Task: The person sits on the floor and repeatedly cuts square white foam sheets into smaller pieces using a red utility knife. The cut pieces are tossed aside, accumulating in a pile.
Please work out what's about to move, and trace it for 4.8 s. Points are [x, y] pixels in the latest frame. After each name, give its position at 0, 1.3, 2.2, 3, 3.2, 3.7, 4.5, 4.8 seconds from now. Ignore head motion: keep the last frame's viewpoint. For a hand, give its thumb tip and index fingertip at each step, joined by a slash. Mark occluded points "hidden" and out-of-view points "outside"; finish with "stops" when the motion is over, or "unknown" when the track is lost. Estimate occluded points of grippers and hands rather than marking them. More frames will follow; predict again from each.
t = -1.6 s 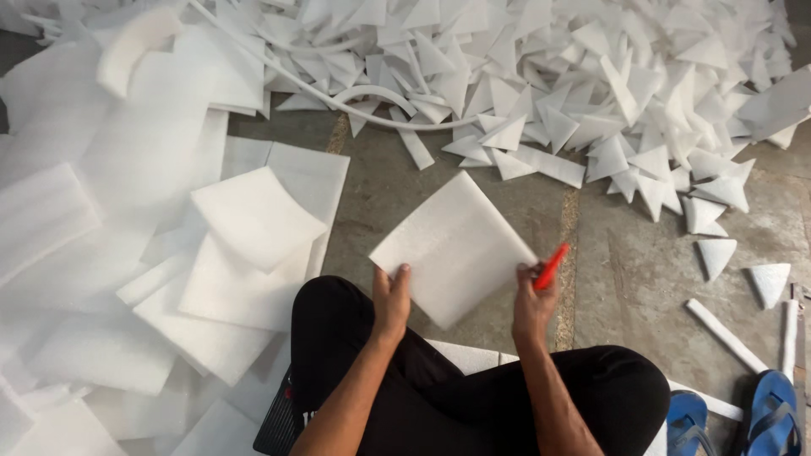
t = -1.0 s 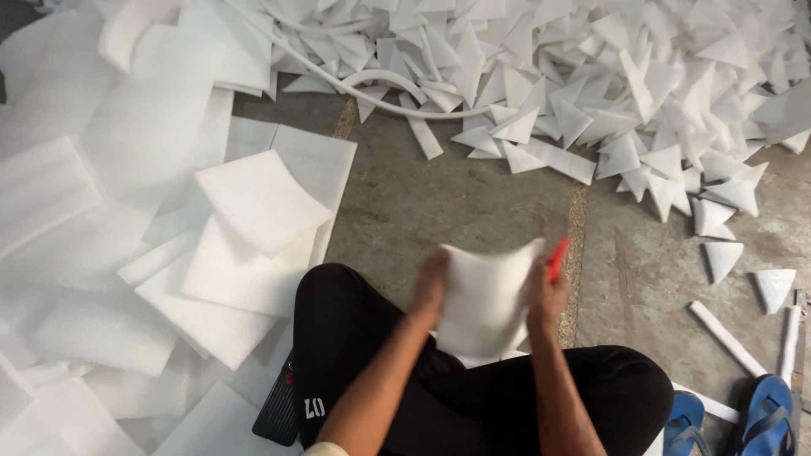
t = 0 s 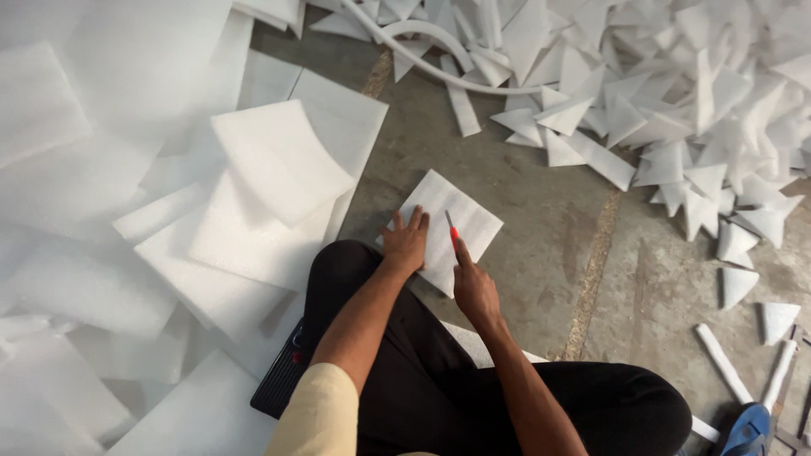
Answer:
red utility knife: [455, 237] [465, 333] [447, 186] [467, 307] [461, 256] [452, 209] [466, 286] [457, 225]
left hand: [422, 268]/[425, 213] [426, 269]/[427, 222] [433, 271]/[429, 216] [440, 268]/[427, 224] [442, 270]/[430, 221] [442, 270]/[430, 217] [442, 264]/[435, 233] [444, 267]/[438, 218]
right hand: [457, 269]/[463, 236] [473, 363]/[469, 326] [449, 212]/[452, 185] [474, 341]/[475, 307] [465, 287]/[470, 257] [454, 232]/[457, 208] [471, 316]/[474, 286] [460, 252]/[464, 225]

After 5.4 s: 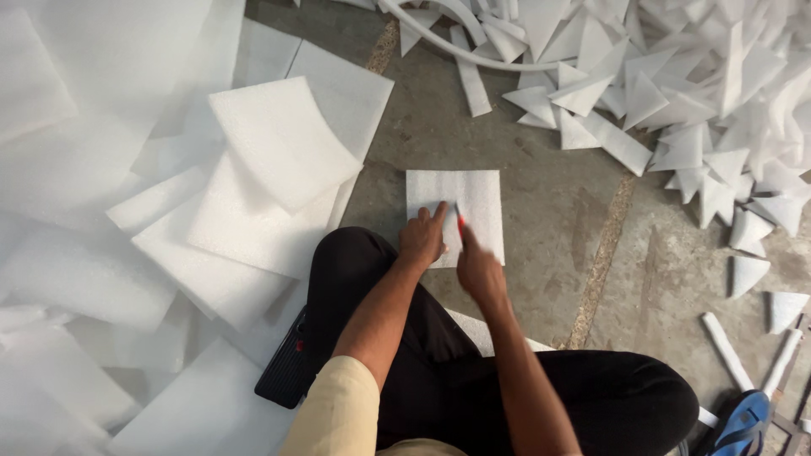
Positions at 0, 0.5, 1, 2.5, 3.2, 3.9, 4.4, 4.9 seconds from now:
red utility knife: [461, 224] [508, 259] [514, 238] [535, 255] [555, 246] [514, 244] [565, 244] [579, 258]
square white foam sheet: [454, 218] [469, 242] [474, 249] [438, 235] [481, 288] hidden hidden hidden
square white foam sheet: [284, 142] [284, 142] [284, 142] [284, 142] [284, 142] [296, 146] [499, 280] [505, 275]
left hand: [446, 249]/[443, 201] [445, 267]/[456, 225] [464, 233]/[454, 216] [448, 235]/[437, 221] [499, 281]/[526, 223] [312, 198]/[308, 155] [473, 251]/[475, 247] [470, 223]/[472, 222]
right hand: [465, 250]/[467, 225] [508, 280]/[511, 270] [496, 253]/[491, 256] [504, 269]/[518, 270] [544, 250]/[525, 247] [497, 254]/[498, 249] [545, 253]/[544, 251] [541, 256]/[534, 255]

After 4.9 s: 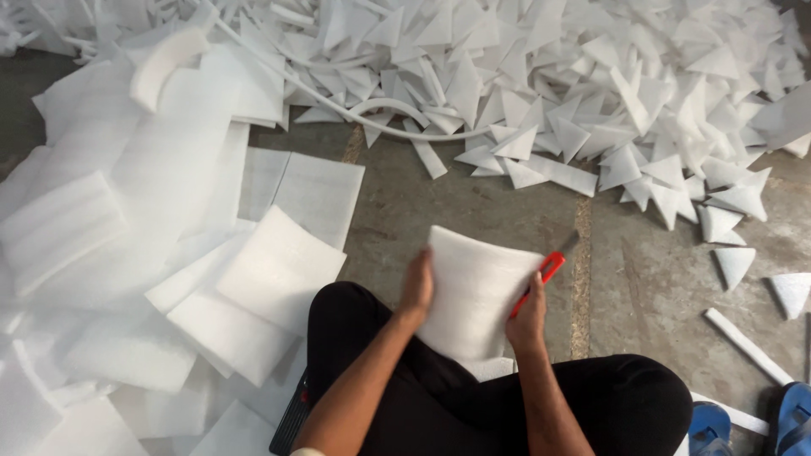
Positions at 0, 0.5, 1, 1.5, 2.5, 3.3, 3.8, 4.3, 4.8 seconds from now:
red utility knife: [547, 270] [585, 271] [463, 276] [418, 223] [454, 318] [422, 220] [454, 345] [433, 240] [445, 289]
square white foam sheet: [476, 295] [456, 265] [419, 261] [419, 257] [424, 252] stops
left hand: [434, 254]/[443, 256] [414, 267]/[400, 266] [405, 294]/[409, 248] [412, 291]/[410, 244] [424, 301]/[420, 254] [424, 293]/[414, 246] [426, 293]/[414, 248] [432, 293]/[415, 246] [434, 291]/[417, 245]
right hand: [513, 275]/[508, 277] [555, 271]/[557, 271] [467, 298]/[473, 270] [423, 246]/[421, 220] [463, 349]/[460, 317] [430, 237]/[426, 218] [466, 370]/[460, 339] [439, 264]/[440, 239] [452, 307]/[448, 285]

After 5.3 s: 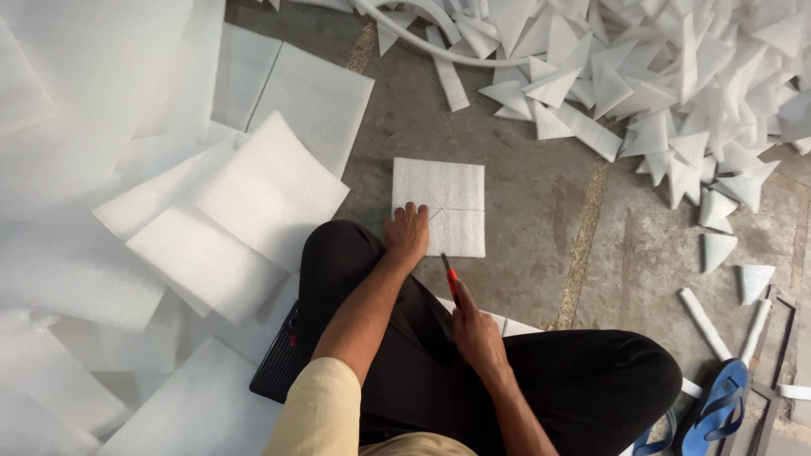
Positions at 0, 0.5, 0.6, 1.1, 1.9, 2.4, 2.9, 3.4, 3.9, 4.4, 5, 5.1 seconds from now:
red utility knife: [452, 279] [441, 185] [438, 183] [448, 264] [509, 241] [479, 239] [465, 262] [474, 249] [487, 242] [525, 223] [493, 241] [510, 243]
square white foam sheet: [438, 208] [436, 208] [437, 207] [436, 208] [455, 251] [445, 241] [443, 258] [454, 263] [470, 293] hidden hidden hidden
square white foam sheet: [272, 190] [272, 190] [272, 190] [272, 190] [272, 190] [272, 190] [272, 190] [272, 190] [272, 190] [272, 190] [349, 145] [437, 143]
left hand: [422, 231]/[421, 216] [430, 240]/[423, 191] [430, 239]/[423, 190] [427, 238]/[423, 191] [429, 233]/[414, 215] [438, 237]/[436, 220] [434, 237]/[429, 222] [449, 274]/[446, 246] [471, 302]/[466, 245] outside [321, 132]/[313, 108] [379, 135]/[375, 119]
right hand: [459, 309]/[462, 277] [444, 209]/[447, 182] [442, 206]/[445, 179] [455, 290]/[454, 263] [493, 254]/[489, 255] [461, 250]/[463, 245] [451, 277]/[461, 263] [457, 279]/[469, 257] [486, 252]/[485, 253] [520, 233]/[504, 234] [478, 255]/[477, 247] [491, 253]/[490, 246]

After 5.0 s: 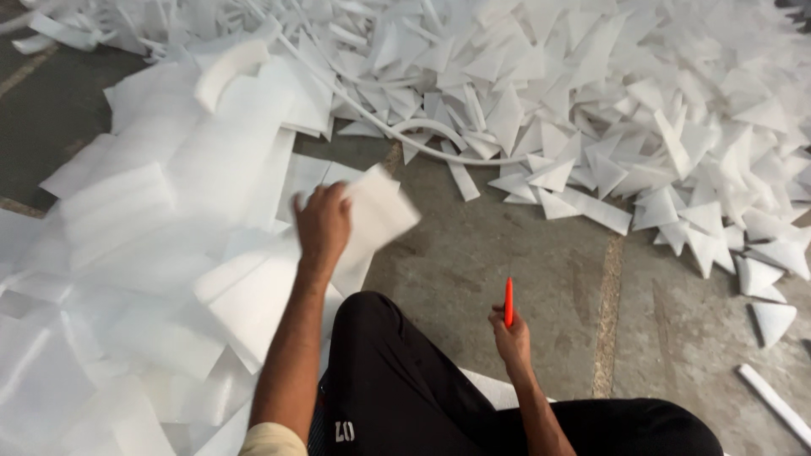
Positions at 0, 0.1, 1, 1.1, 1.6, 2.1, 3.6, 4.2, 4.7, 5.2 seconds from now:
red utility knife: [509, 301] [524, 302] [552, 301] [575, 302] [514, 294] [456, 251] [472, 301] [453, 233] [478, 364] [465, 267]
square white foam sheet: [367, 218] [435, 211] [494, 323] [484, 304] [459, 264] [458, 271] [459, 274] [459, 272] [460, 273] [462, 280]
left hand: [348, 211]/[342, 194] [391, 209]/[387, 198] [461, 272]/[473, 284] [438, 265]/[443, 277] [445, 287]/[436, 249] [436, 290]/[441, 259] [448, 309]/[445, 261] [449, 305]/[444, 257] [452, 308]/[445, 260] [458, 312]/[445, 266]
right hand: [495, 315]/[495, 308] [506, 311]/[506, 305] [527, 305]/[525, 305] [551, 301]/[547, 301] [505, 312]/[518, 294] [461, 281]/[463, 251] [478, 330]/[480, 303] [457, 253]/[456, 232] [488, 393]/[483, 357] [469, 291]/[472, 267]

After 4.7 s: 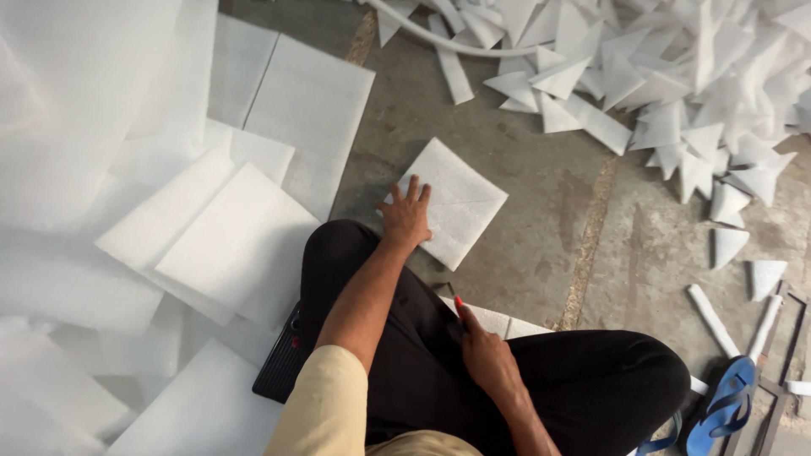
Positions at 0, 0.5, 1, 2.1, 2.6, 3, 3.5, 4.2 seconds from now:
red utility knife: [457, 303] [450, 197] [455, 231] [443, 184] [454, 274] [499, 240] [490, 232] [471, 238]
square white foam sheet: [444, 203] [445, 210] [448, 207] [442, 209] [440, 207] [461, 237] [455, 239] [439, 242]
left hand: [430, 240]/[425, 185] [436, 244]/[425, 192] [436, 241]/[427, 190] [433, 240]/[428, 191] [431, 236]/[427, 189] [433, 245]/[441, 218] [449, 234]/[435, 209] [430, 222]/[428, 207]
right hand: [466, 332]/[463, 296] [453, 225]/[458, 197] [458, 254]/[458, 229] [445, 210]/[450, 182] [460, 298]/[458, 269] [496, 264]/[501, 253] [475, 246]/[472, 251] [450, 254]/[451, 251]

